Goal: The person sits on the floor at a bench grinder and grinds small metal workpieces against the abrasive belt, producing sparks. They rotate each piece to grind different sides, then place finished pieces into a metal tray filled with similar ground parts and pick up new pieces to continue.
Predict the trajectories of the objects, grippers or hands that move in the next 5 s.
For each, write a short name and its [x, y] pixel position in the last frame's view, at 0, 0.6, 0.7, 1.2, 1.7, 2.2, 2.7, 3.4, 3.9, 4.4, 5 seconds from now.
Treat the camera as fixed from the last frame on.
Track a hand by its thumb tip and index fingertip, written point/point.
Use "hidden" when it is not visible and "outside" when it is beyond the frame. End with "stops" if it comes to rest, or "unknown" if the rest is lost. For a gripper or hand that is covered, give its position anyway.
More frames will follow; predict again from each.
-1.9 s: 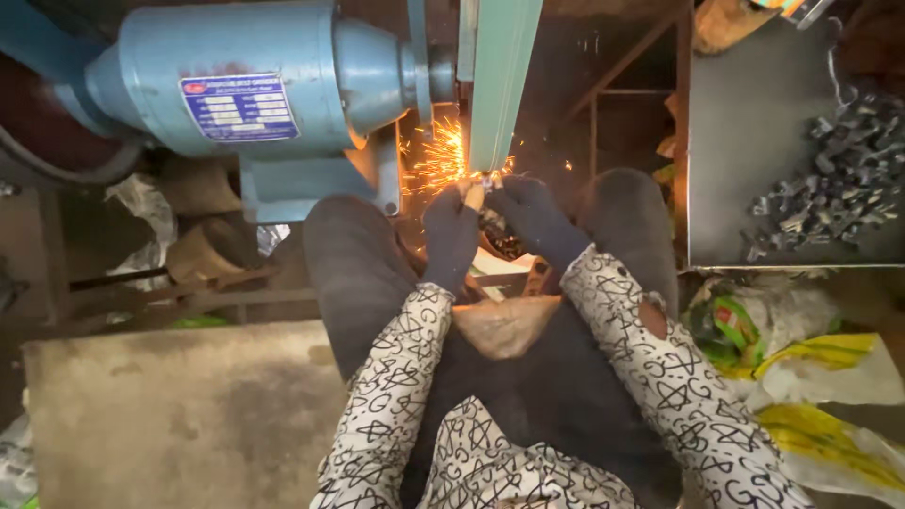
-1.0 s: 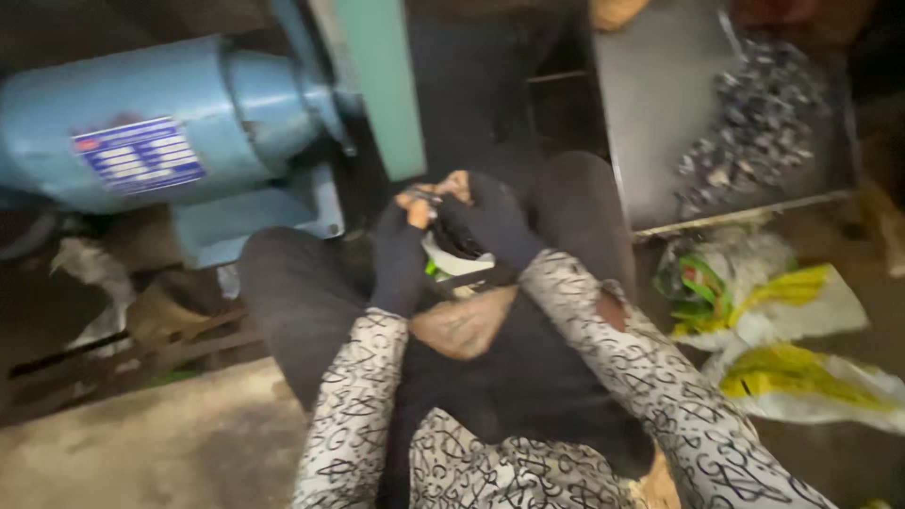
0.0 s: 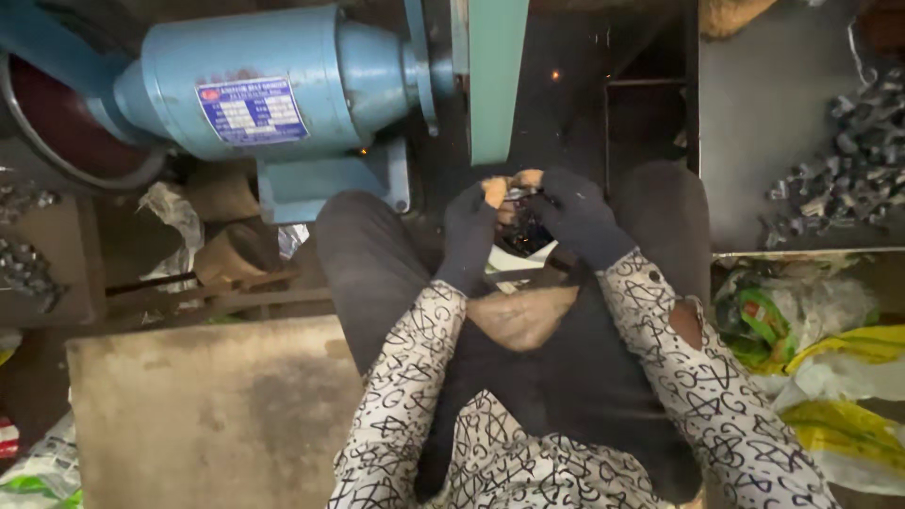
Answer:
small metal workpiece: [512, 185] [496, 173] [507, 175] hidden hidden hidden hidden hidden hidden hidden hidden
small metal workpiece: hidden hidden hidden hidden hidden [491, 190] [498, 177] [497, 188] [514, 172] [502, 194] [507, 169]
left hand: [498, 187]/[507, 182] [481, 191]/[483, 184] [485, 196]/[487, 179] [528, 253]/[514, 228] [500, 194]/[529, 215] [471, 191]/[480, 179] [488, 191]/[493, 185] [493, 197]/[503, 186] [502, 182]/[503, 187] [487, 202]/[484, 182] [483, 195]/[479, 182]
right hand: [532, 198]/[525, 182] [509, 181]/[504, 183] [515, 181]/[508, 181] [755, 180]/[782, 158] [529, 221]/[534, 196] [495, 219]/[482, 217] [505, 195]/[502, 192] [512, 202]/[508, 197] [525, 179]/[521, 183] [512, 209]/[506, 213] [516, 175]/[512, 173]

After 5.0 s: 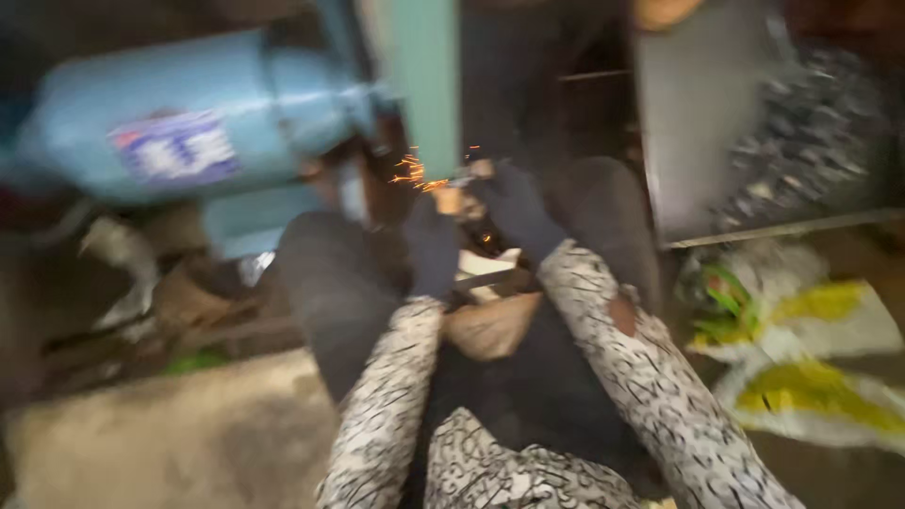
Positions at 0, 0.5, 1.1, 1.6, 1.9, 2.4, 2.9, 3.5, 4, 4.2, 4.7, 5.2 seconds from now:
small metal workpiece: hidden hidden [454, 220] [453, 194] [462, 187] [454, 194] [462, 184] [461, 200] [470, 178] [474, 185] hidden hidden
left hand: [442, 207]/[438, 194] [500, 250]/[492, 233] [440, 212]/[450, 200] [445, 203]/[451, 196] [453, 203]/[453, 202] [454, 205]/[462, 195] [450, 195]/[455, 190] [446, 210]/[439, 193] [447, 196]/[445, 194] [455, 209]/[454, 206] [477, 259]/[459, 243] [482, 254]/[471, 241]
right hand: [473, 185]/[468, 182] [711, 145]/[711, 130] [452, 237]/[454, 249] [456, 207]/[456, 213] [467, 200]/[456, 201] [471, 208]/[468, 206] [475, 186]/[476, 190] [472, 213]/[464, 214] [476, 189]/[466, 186] [502, 192]/[497, 177] [797, 39]/[841, 35] [721, 95]/[737, 81]

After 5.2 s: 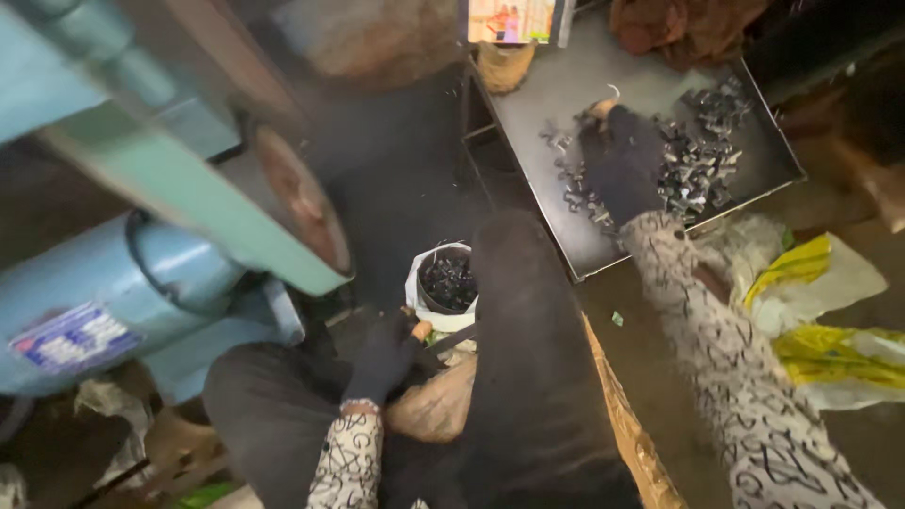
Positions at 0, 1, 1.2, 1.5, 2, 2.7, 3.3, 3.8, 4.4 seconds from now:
small metal workpiece: hidden [369, 301] [366, 281] [369, 281] [379, 276] [389, 386] [368, 354] [375, 283] [389, 267]
pile of small metal parts: [672, 158] [652, 174] stops
left hand: [424, 327]/[414, 314] [356, 298]/[374, 291] [362, 296]/[369, 286] [363, 293]/[370, 287] [367, 292]/[371, 288] [380, 399]/[359, 362] [362, 375]/[363, 341] [362, 292]/[376, 282] [383, 280]/[386, 276]
right hand: [579, 131]/[587, 117] [378, 314]/[379, 323] [377, 294]/[371, 297] [377, 294]/[382, 303] [382, 288]/[378, 289] [398, 393]/[378, 383] [392, 375]/[395, 362] [390, 289]/[387, 278] [398, 270]/[397, 266]

